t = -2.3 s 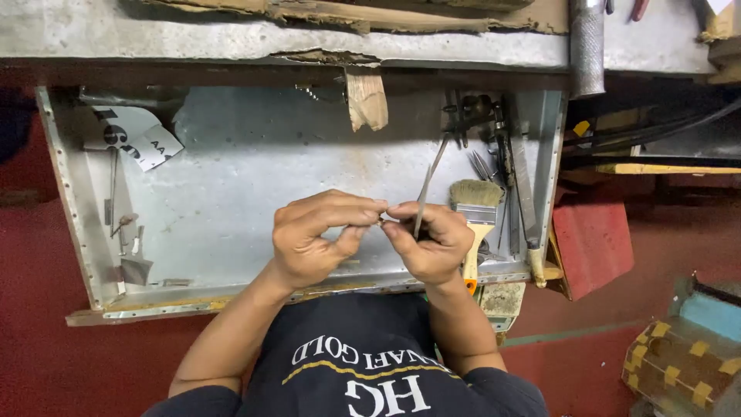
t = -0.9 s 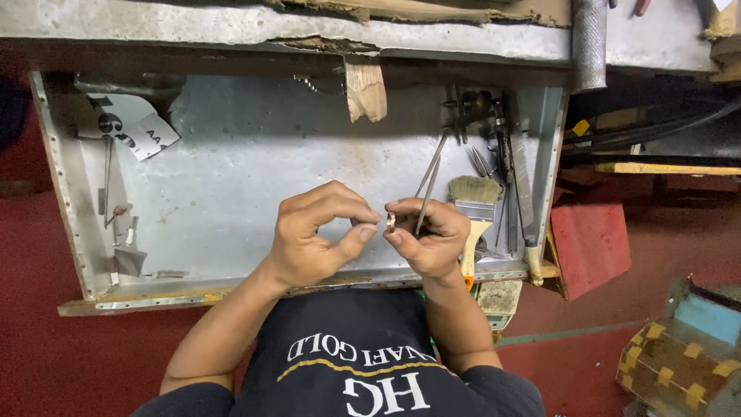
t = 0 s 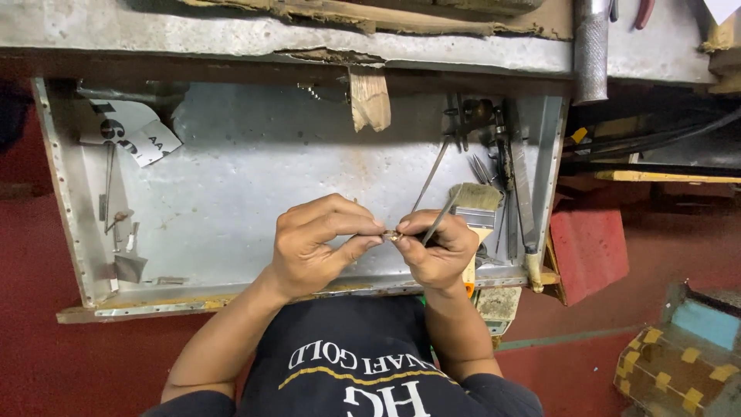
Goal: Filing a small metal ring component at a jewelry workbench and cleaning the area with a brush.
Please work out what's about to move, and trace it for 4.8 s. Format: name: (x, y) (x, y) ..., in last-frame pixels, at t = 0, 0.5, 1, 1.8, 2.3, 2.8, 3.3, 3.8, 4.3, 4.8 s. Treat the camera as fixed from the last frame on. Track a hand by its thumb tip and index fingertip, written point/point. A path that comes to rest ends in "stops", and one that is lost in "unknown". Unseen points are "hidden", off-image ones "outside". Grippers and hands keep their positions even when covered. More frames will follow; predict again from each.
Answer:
small gold ring: (391, 235) (373, 226) (358, 207) (370, 136) (370, 134) (366, 134) (368, 137) stops
tapered steel hand file: (439, 219) (457, 199) (391, 219) (389, 164) (376, 170) (342, 128) (346, 122) stops
left hand: (381, 234)/(383, 229) (377, 237)/(363, 215) (366, 220)/(330, 175) (364, 140)/(366, 136) (358, 133)/(364, 136) (353, 134)/(362, 139) (353, 138)/(363, 139) (353, 136)/(364, 138) stops
right hand: (395, 233)/(403, 228) (434, 218)/(428, 189) (390, 242)/(392, 215) (392, 200)/(397, 180) (391, 207)/(389, 189) (372, 174)/(365, 157) (379, 170)/(371, 154) (380, 170)/(372, 151) (374, 170)/(366, 149) (374, 170)/(367, 147)

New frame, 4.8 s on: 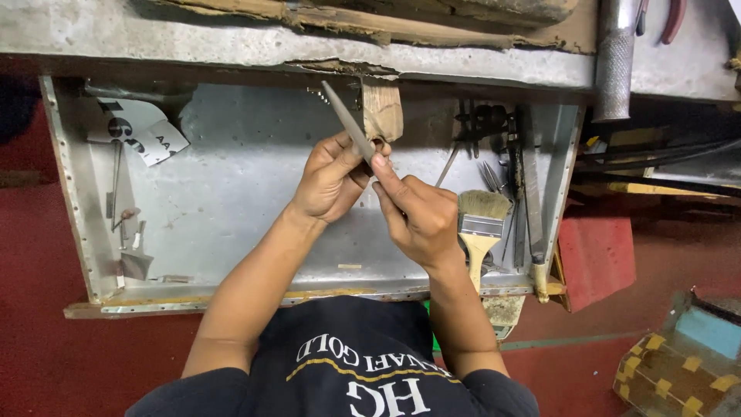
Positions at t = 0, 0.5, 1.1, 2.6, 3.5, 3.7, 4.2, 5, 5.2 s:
small gold ring: (379, 146) (375, 144) (379, 234) (382, 243) (387, 249) (372, 249) (356, 233) (357, 232) (370, 241)
tapered steel hand file: (352, 127) (352, 129) (449, 170) (417, 212) (438, 220) (447, 203) (454, 198) (451, 198) (437, 209)
left hand: (363, 143)/(374, 143) (362, 145)/(373, 145) (382, 243)/(375, 233) (384, 260)/(381, 246) (372, 256)/(378, 253) (376, 257)/(371, 252) (366, 247)/(324, 199) (361, 242)/(352, 231) (363, 242)/(361, 232)
right hand: (380, 182)/(374, 160) (379, 184)/(373, 164) (403, 213)/(413, 192) (375, 248)/(388, 227) (393, 245)/(400, 241) (404, 230)/(406, 225) (416, 229)/(416, 225) (414, 228)/(414, 223) (396, 238)/(402, 229)

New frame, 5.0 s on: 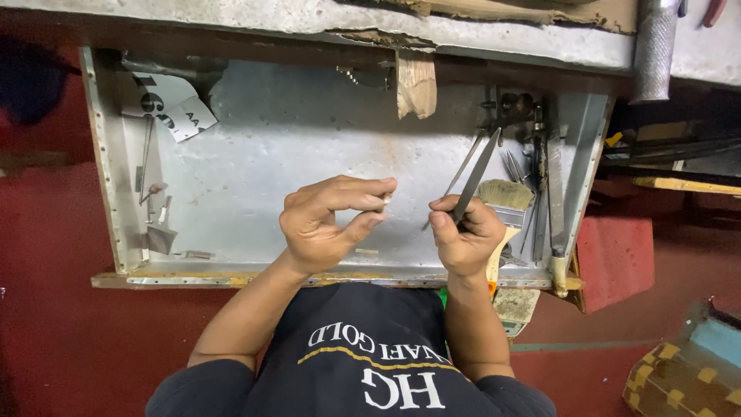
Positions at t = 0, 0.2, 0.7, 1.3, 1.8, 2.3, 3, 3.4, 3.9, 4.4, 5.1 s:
small gold ring: (384, 202) (396, 212) (400, 221) (398, 220) (399, 221) (397, 221) (396, 221) (394, 221) (388, 216) (380, 205) (402, 118)
tapered steel hand file: (475, 180) (461, 188) (456, 198) (481, 184) (483, 183) (481, 182) (478, 184) (477, 185) (475, 187) (473, 182) (427, 159)
left hand: (387, 212)/(379, 200) (389, 213)/(387, 203) (393, 220)/(391, 208) (402, 228)/(397, 221) (405, 231)/(380, 192) (404, 229)/(377, 190) (402, 225)/(375, 189) (401, 230)/(374, 189) (391, 224)/(382, 214) (381, 214)/(378, 212) (405, 128)/(403, 122)
right hand: (436, 208)/(436, 204) (419, 216)/(424, 208) (409, 220)/(414, 215) (428, 211)/(431, 206) (427, 210)/(432, 204) (425, 210)/(431, 205) (425, 211)/(431, 206) (423, 213)/(430, 207) (422, 213)/(428, 207) (428, 214)/(427, 206) (430, 196)/(439, 174)

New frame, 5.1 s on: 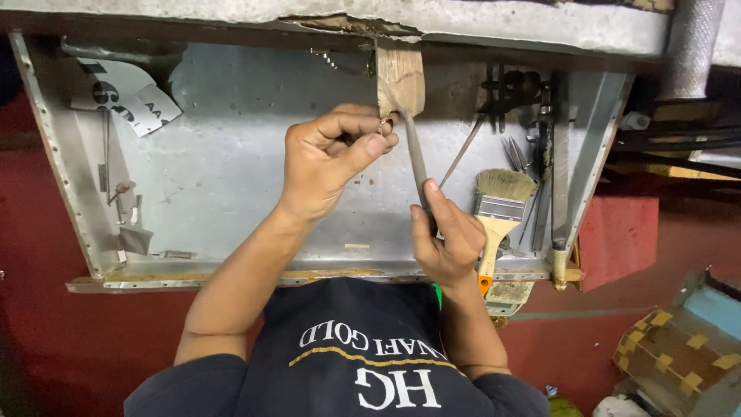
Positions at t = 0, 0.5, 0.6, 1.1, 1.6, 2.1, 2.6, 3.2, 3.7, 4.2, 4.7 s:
tapered steel hand file: (417, 164) (421, 158) (417, 156) (411, 173) (412, 164) (406, 142) (412, 167) stops
right hand: (420, 205)/(429, 182) (429, 211)/(433, 191) (428, 213)/(431, 197) (424, 224)/(427, 213) (425, 212)/(424, 206) (425, 196)/(421, 190) (425, 216)/(427, 209) stops

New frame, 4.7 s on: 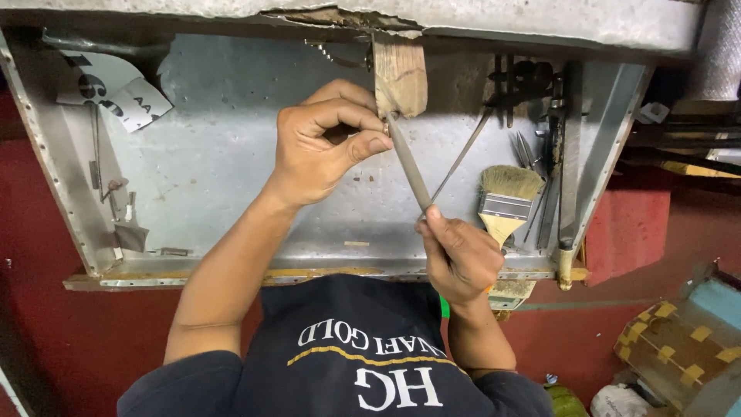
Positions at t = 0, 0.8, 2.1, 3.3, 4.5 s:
tapered steel hand file: (410, 167) (417, 147) (405, 144) (421, 153) (409, 163)
right hand: (424, 219)/(427, 210) (423, 206)/(427, 196) (419, 199)/(422, 190) (431, 211)/(432, 202) (425, 213)/(423, 211)

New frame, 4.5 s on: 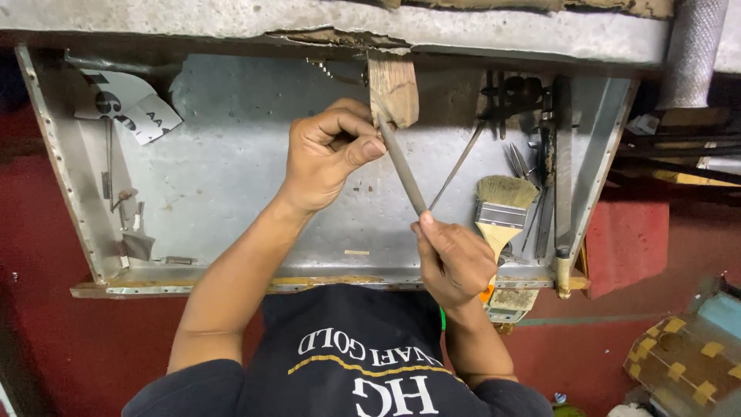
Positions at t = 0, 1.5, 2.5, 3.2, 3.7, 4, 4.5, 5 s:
tapered steel hand file: (404, 171) (415, 156) (417, 168) (408, 153) (411, 157) (411, 148) stops
right hand: (420, 219)/(418, 218) (425, 211)/(426, 210) (420, 219)/(424, 216) (418, 209)/(420, 204) (417, 211)/(419, 207) (420, 205)/(423, 202) stops

